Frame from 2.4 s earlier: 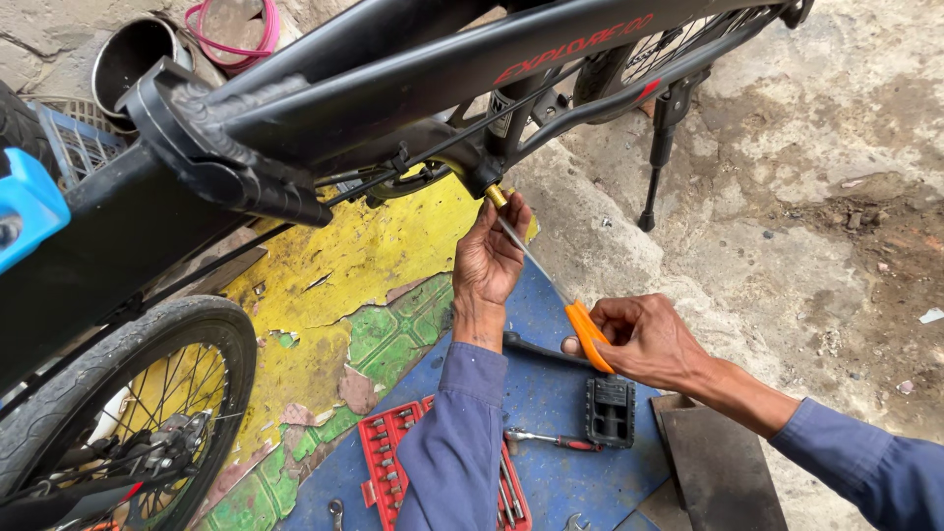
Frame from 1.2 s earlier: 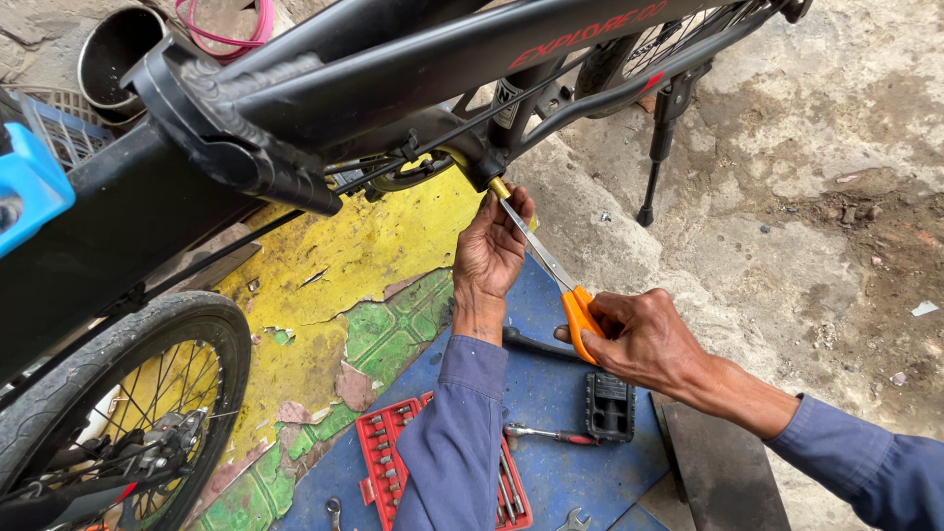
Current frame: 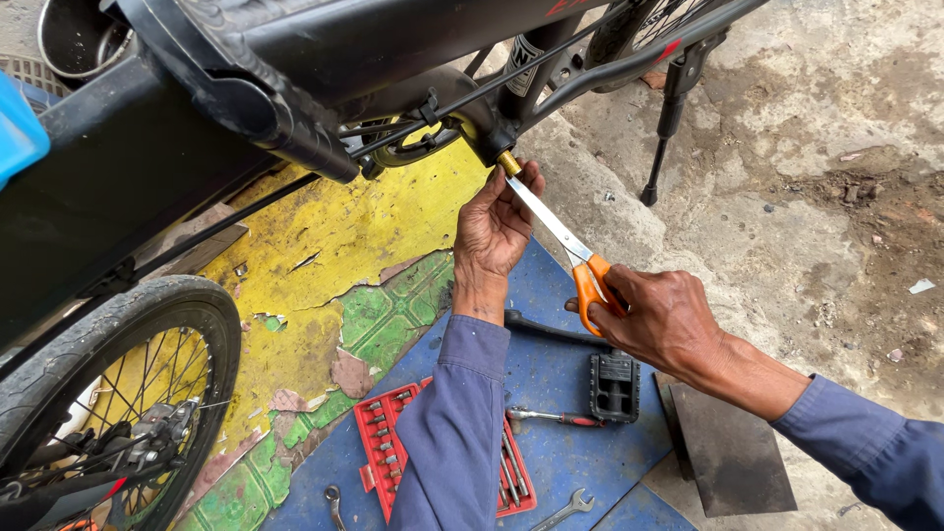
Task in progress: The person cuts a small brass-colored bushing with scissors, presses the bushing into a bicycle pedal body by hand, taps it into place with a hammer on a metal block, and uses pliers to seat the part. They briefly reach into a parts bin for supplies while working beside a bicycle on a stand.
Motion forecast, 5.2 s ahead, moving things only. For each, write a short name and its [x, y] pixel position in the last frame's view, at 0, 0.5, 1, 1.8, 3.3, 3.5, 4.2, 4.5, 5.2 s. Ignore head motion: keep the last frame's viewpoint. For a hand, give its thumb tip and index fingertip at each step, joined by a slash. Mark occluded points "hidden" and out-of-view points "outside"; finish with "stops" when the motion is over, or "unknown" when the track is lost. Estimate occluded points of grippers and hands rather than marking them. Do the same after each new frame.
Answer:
orange-handled scissors: [578, 255] [615, 291] [608, 435] outside outside outside outside outside outside
small brass-colored bushing: [509, 164] [527, 163] [522, 345] outside outside outside outside outside outside
left hand: [500, 150]/[516, 140] [512, 164]/[522, 152] [484, 365]/[489, 345] outside outside outside outside outside outside
right hand: [587, 304]/[620, 304] [609, 341]/[645, 336] outside/[625, 487] outside outside outside outside outside outside

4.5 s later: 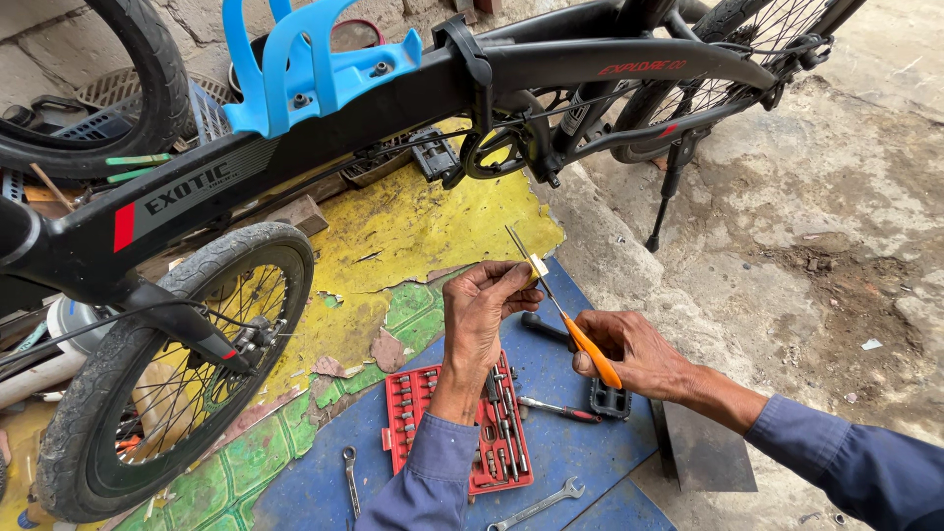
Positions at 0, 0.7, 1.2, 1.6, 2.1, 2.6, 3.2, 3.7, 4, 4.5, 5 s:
orange-handled scissors: [562, 313] [567, 319] [573, 312] [569, 321] [569, 322] [571, 325] [570, 322] [566, 323] [565, 324] [571, 328] [570, 338]
small brass-colored bushing: [537, 267] [539, 271] [538, 268] [540, 269] [543, 273] [545, 275] [544, 269] [548, 277] [547, 278] [551, 280] [550, 289]
left hand: [522, 268]/[526, 268] [524, 274]/[529, 273] [517, 274]/[526, 273] [524, 276]/[530, 276] [529, 281]/[535, 282] [530, 283]/[537, 284] [527, 279]/[533, 284] [535, 278]/[537, 289] [535, 280]/[540, 289] [536, 283]/[545, 293] [535, 285]/[540, 300]
right hand: [570, 361]/[591, 357] [577, 365]/[599, 366] [586, 357]/[599, 361] [588, 370]/[590, 366] [580, 368]/[594, 367] [582, 370]/[602, 373] [586, 374]/[594, 367] [576, 375]/[592, 369] [573, 375]/[595, 371] [577, 373]/[604, 376] [576, 381]/[599, 384]

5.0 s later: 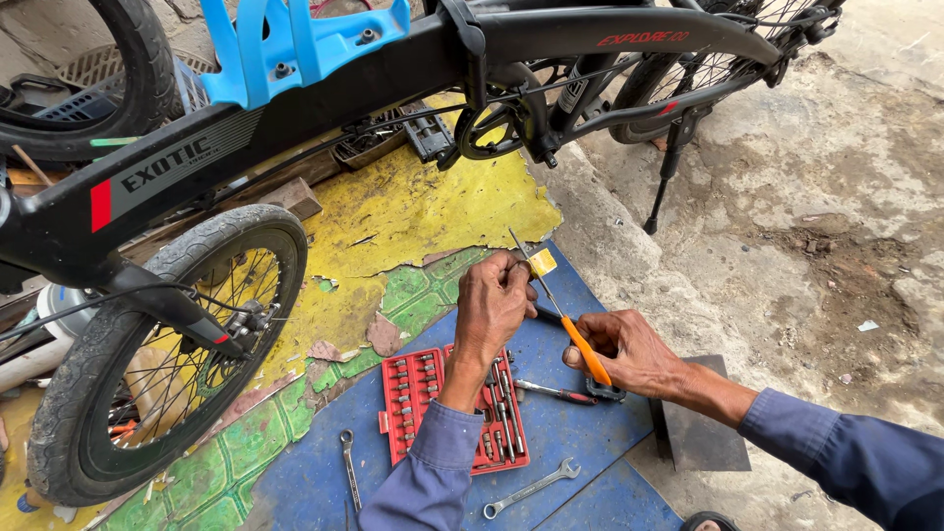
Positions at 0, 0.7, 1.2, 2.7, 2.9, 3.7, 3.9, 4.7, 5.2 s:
orange-handled scissors: [562, 316] [646, 262] [660, 261] [652, 256] stops
small brass-colored bushing: [541, 264] [531, 250] [535, 254] [567, 277] [569, 281] [592, 265] [611, 271] [623, 250] [616, 264]
black crank arm with pedal: [592, 366] [592, 366] [592, 366] [592, 366] [592, 366] [592, 366] [592, 366] [589, 338] [588, 355]
left hand: [525, 260]/[531, 276] [514, 256]/[521, 267] [521, 252]/[528, 264] [557, 274]/[558, 273] [563, 279]/[564, 282] [561, 272]/[561, 271] [560, 264]/[560, 277] [574, 248]/[570, 252] [543, 276]/[573, 286]
right hand: [566, 357]/[590, 361] [641, 288]/[677, 295] [667, 269]/[672, 278] [565, 281]/[574, 293] [570, 289]/[576, 300] [591, 264]/[587, 270] [605, 266]/[604, 270] [622, 250]/[616, 246] [635, 289]/[627, 273]

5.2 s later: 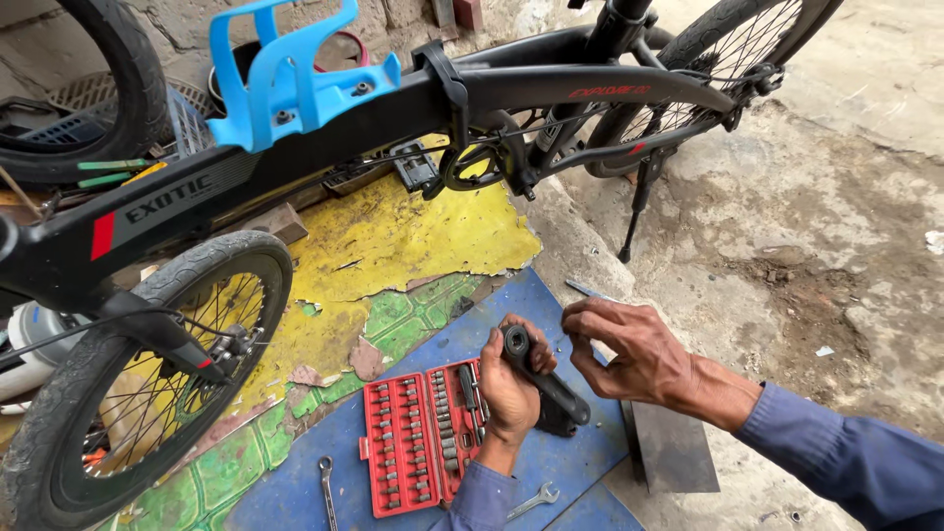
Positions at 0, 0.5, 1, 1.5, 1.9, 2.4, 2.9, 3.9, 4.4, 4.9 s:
small brass-colored bushing: [566, 318] [548, 347] [544, 357] [552, 353] [553, 358] hidden hidden hidden hidden [563, 343]
black crank arm with pedal: [556, 394] [548, 414] [545, 423] [550, 445] [552, 453] [546, 458] [538, 465] [535, 470] [536, 470] [540, 460]
left hand: [496, 331]/[525, 340] [483, 340]/[516, 348] [501, 332]/[517, 333] [515, 326]/[547, 339] [519, 328]/[552, 344] [526, 333]/[555, 351] [526, 335]/[554, 357] [526, 340]/[553, 360] [529, 340]/[553, 362] [526, 340]/[537, 353]
right hand: [578, 348]/[569, 334] [567, 353]/[554, 328] [555, 354]/[553, 337] [563, 346]/[555, 338] [566, 365]/[551, 349] [573, 371]/[552, 356] [571, 373]/[557, 368] [575, 398]/[556, 376] [572, 389]/[564, 377] [573, 359]/[560, 329]

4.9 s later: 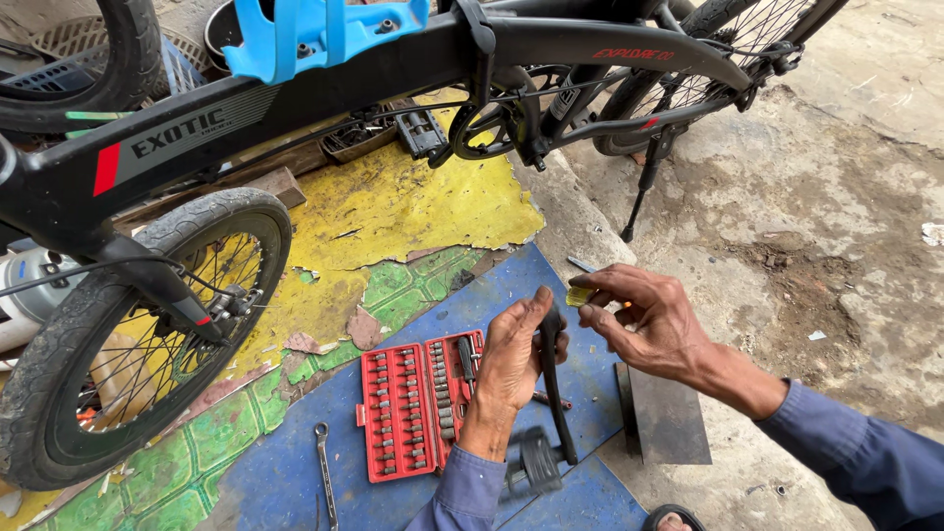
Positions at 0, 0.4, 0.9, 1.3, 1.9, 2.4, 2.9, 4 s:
small brass-colored bushing: [578, 296] [567, 304] [556, 312] [558, 321] [540, 340] stops
black crank arm with pedal: [550, 410] [586, 418] [598, 417] [603, 419] [607, 421] [605, 415] [603, 413] [597, 408]
left hand: [539, 295]/[547, 310] [520, 289]/[514, 310] [490, 293]/[521, 314] [490, 296]/[522, 316] [496, 303]/[527, 323] [496, 304]/[526, 323] [493, 305]/[525, 323] [501, 304]/[525, 325]
right hand: [588, 311]/[576, 283] [574, 318]/[567, 288] [563, 331]/[551, 295] [557, 340]/[554, 315] [551, 350]/[544, 324] [546, 355]/[540, 328] stops

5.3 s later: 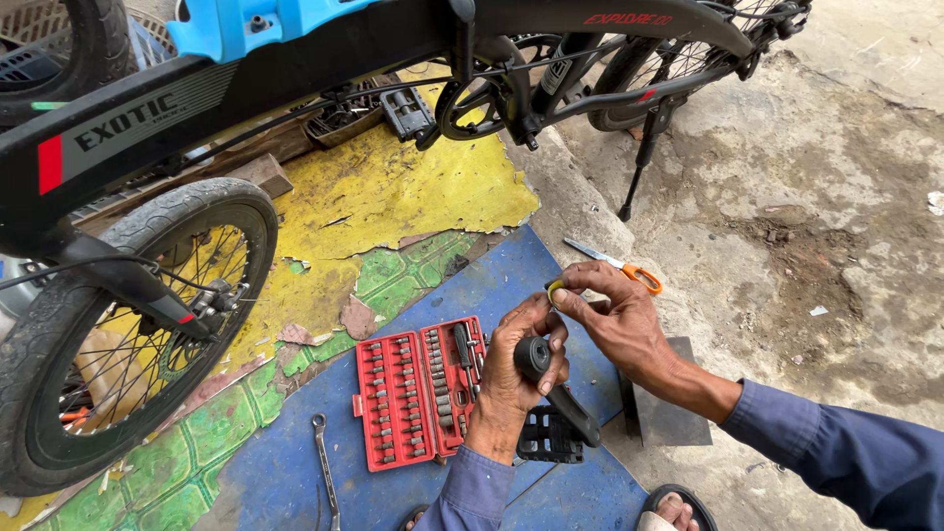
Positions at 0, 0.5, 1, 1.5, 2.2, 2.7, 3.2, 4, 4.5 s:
small brass-colored bushing: [556, 291] [552, 299] [555, 300] [539, 326] [530, 344] hidden hidden [529, 350] [543, 332]
black crank arm with pedal: [562, 409] [541, 400] [548, 400] [556, 407] [567, 416] [566, 409] [552, 401] [565, 409] [565, 416]
left hand: [534, 298]/[561, 295] [535, 298]/[541, 302] [518, 289]/[534, 301] [510, 284]/[530, 300] [522, 292]/[540, 308] [522, 295]/[540, 305] [521, 300]/[528, 310] [520, 293]/[536, 309] [516, 296]/[545, 312]
right hand: [560, 301]/[557, 290] [568, 314]/[552, 276] [563, 318]/[555, 291] [550, 339]/[534, 316] [550, 359]/[532, 336] [547, 376]/[527, 350] [549, 375]/[535, 357] [549, 375]/[525, 344] [560, 348]/[539, 323]

